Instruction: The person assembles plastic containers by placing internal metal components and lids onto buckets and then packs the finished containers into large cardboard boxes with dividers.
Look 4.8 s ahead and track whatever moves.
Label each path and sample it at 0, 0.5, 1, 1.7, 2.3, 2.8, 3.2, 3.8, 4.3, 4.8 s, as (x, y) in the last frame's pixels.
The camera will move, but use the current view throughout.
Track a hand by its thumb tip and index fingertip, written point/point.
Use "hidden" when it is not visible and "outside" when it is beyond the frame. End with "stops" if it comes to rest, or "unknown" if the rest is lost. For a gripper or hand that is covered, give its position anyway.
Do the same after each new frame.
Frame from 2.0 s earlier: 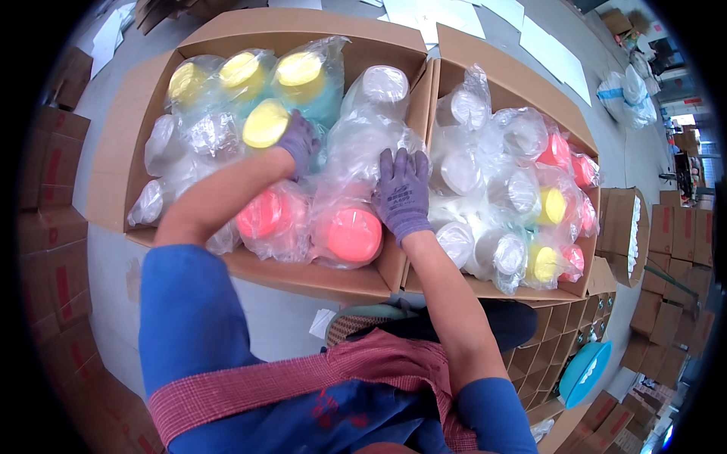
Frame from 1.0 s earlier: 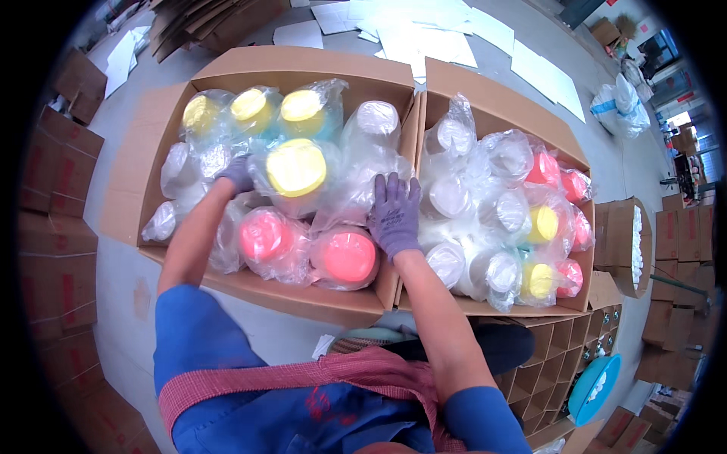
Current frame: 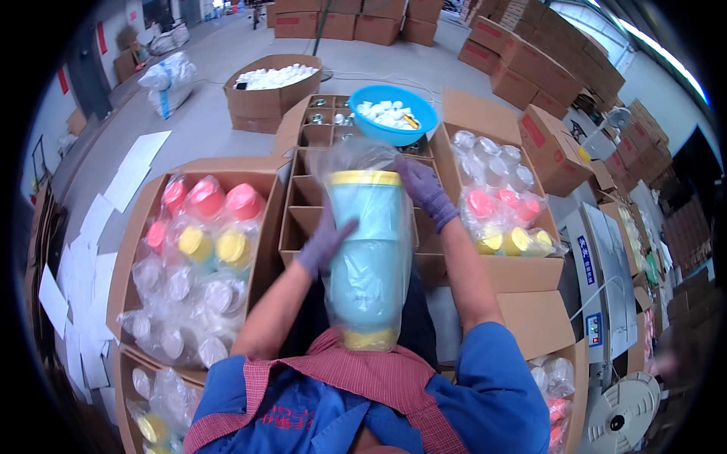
teal thermos shell with yellow cap: (366, 259) (364, 257) (367, 254) (361, 246) (361, 246) (389, 225) (388, 210) (385, 179) (390, 165) (382, 216)
yellow round lid with black center: (365, 178) (366, 184) (375, 174) (366, 151) (366, 151) (366, 151) (366, 151) (366, 151) hidden hidden
silver glass thermos liner: hidden (352, 137) (352, 137) (352, 137) (352, 137) (352, 137) (352, 137) (356, 143) (389, 56) (402, 152)
left hand: (356, 224)/(331, 191) (333, 172)/(351, 179) (357, 152)/(364, 143) (361, 137)/(358, 131) (371, 143)/(375, 137) (353, 124)/(348, 121) (376, 151)/(375, 142) (353, 148)/(354, 132) (379, 102)/(398, 84) (408, 132)/(417, 129)
right hand: (405, 162)/(399, 162) (393, 176)/(380, 183) (409, 164)/(382, 159) (392, 143)/(411, 133) (395, 119)/(397, 114) (400, 158)/(390, 159) (402, 159)/(388, 159) (404, 152)/(387, 155) (415, 86)/(384, 88) (460, 149)/(423, 139)

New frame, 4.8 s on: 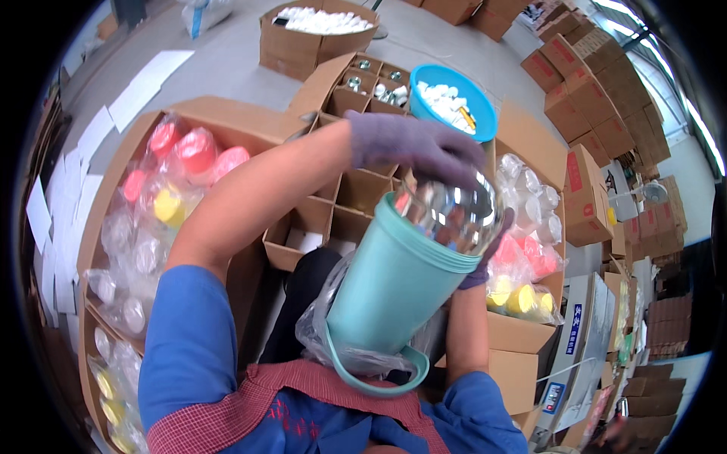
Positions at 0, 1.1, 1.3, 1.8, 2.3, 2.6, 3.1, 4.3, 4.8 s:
teal thermos shell with yellow cap: (392, 289) (428, 212) (436, 217) (432, 264) (397, 279) (427, 273) (301, 326) outside (249, 258)
yellow round lid with black center: hidden hidden (383, 175) (460, 198) (424, 208) (441, 204) (359, 219) (377, 362) (211, 204)
silver glass thermos liner: (449, 210) (430, 206) (441, 205) hidden hidden hidden hidden hidden hidden
left hand: (468, 186)/(478, 174) (362, 224)/(360, 224) (379, 154)/(381, 162) (392, 242)/(422, 214) (379, 274)/(391, 230) (391, 252)/(395, 216) (332, 182)/(347, 177) (369, 315)/(376, 257) (185, 185)/(179, 171)
right hand: (514, 211)/(474, 175) (488, 205)/(435, 210) (487, 206)/(438, 202) (493, 187)/(427, 189) (402, 266)/(430, 219) (462, 211)/(444, 197) (455, 259)/(426, 203) (425, 201)/(411, 107) (262, 272)/(249, 238)

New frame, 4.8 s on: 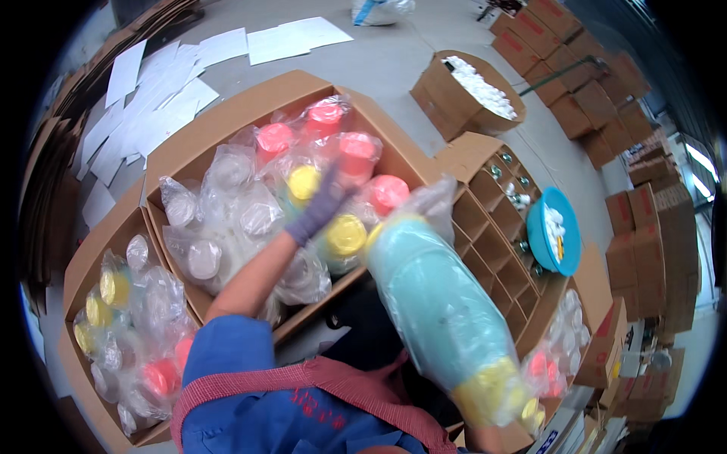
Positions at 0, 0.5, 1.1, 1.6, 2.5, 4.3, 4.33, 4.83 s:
teal thermos shell with yellow cap: (443, 312) (466, 274) (487, 241) (315, 145) (280, 142) stops
yellow round lid with black center: (392, 230) (379, 235) (370, 174) hidden hidden hidden hidden hidden
pink thermos shell with coral cap: (274, 142) (268, 161) (232, 78) (104, 147) (459, 329) (486, 317) (486, 317) (481, 312)
coral round lid with black center: hidden hidden hidden hidden (550, 262) (487, 256) (481, 249) (442, 233)
left hand: (354, 186)/(343, 163) (246, 173)/(244, 171) (173, 95)/(175, 80) (71, 220)/(72, 206) (408, 345)/(434, 324) (523, 232)/(514, 234) (515, 225)/(507, 231) (523, 299)/(528, 303)
right hand: (388, 305)/(390, 270) (320, 194)/(325, 175) (358, 225)/(358, 208) (278, 192)/(281, 183) (571, 300)/(551, 274) (546, 273)/(533, 262) (547, 265)/(539, 256) (541, 240)/(547, 228)

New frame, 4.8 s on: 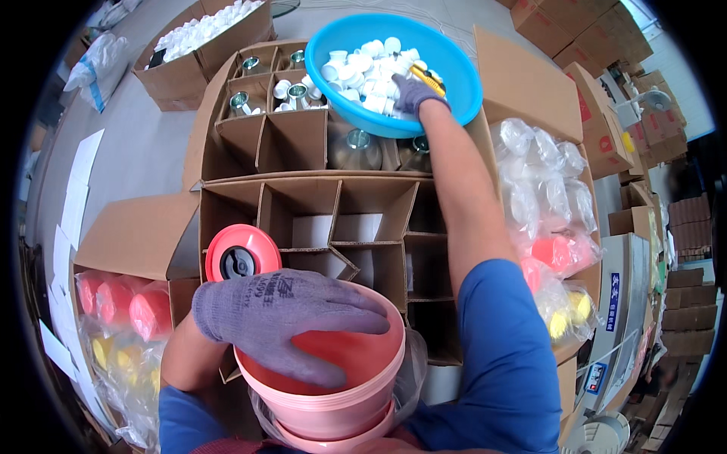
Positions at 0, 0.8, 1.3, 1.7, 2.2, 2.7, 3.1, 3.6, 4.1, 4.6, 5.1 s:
pink thermos shell with coral cap: (327, 369) (334, 363) (331, 374) (340, 383) (340, 383) (328, 392) (354, 377) (325, 449) (322, 440) (316, 449) (318, 453)
coral round lid with black center: (242, 259) (242, 259) (242, 259) (242, 259) (242, 259) (242, 259) (242, 254) outside outside outside outside
silver glass thermos liner: (357, 149) (357, 149) (317, 147) (320, 125) (224, 260) (347, 347) (351, 358) hidden hidden hidden hidden
small white stopper: hidden (354, 129) (323, 139) hidden hidden hidden hidden hidden hidden hidden hidden
left hand: (322, 385)/(368, 342) (340, 349)/(375, 299) (331, 371)/(372, 313) (196, 239)/(270, 188) unknown
right hand: (391, 96)/(386, 74) (354, 127)/(368, 104) (319, 152)/(325, 128) (314, 137)/(311, 90) unknown

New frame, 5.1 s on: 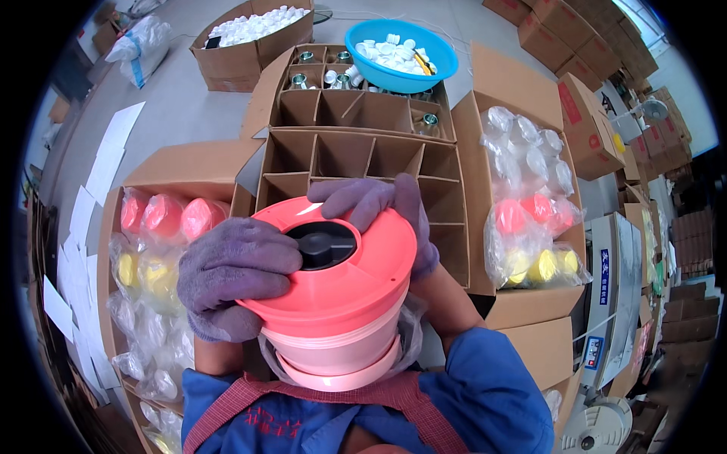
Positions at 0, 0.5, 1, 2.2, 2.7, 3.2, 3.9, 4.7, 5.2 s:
pink thermos shell with coral cap: (335, 340) (341, 326) (335, 325) (391, 360) (263, 377) (181, 453) outside outside outside
coral round lid with black center: (327, 255) (338, 254) (335, 245) (478, 330) (164, 323) hidden hidden hidden hidden
left hand: (270, 343)/(277, 282) (331, 333)/(312, 284) (314, 272)/(319, 232) (348, 406)/(349, 377) (160, 316)/(158, 314) unknown
right hand: (416, 200)/(360, 226) (371, 314)/(385, 255) (445, 219)/(361, 222) (505, 252)/(488, 219) (318, 391)/(294, 369) outside/(203, 439) (223, 445)/(202, 433) (243, 429)/(220, 425) outside

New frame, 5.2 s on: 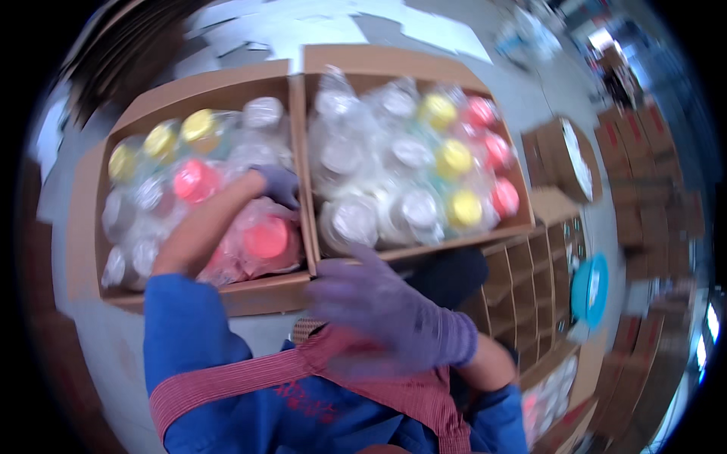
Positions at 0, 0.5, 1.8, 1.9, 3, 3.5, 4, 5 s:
cardboard box with dividers: (517, 295) (517, 295) (598, 413) outside (531, 452) outside (544, 453) (515, 371)
left hand: (293, 212)/(289, 201) (468, 240)/(481, 230) (568, 269)/(567, 264) (567, 310)/(566, 324) (559, 400)/(567, 397) outside (570, 403)/(599, 391) (494, 181)/(504, 192)
right hand: (338, 358)/(316, 313) (515, 317)/(532, 301) unknown

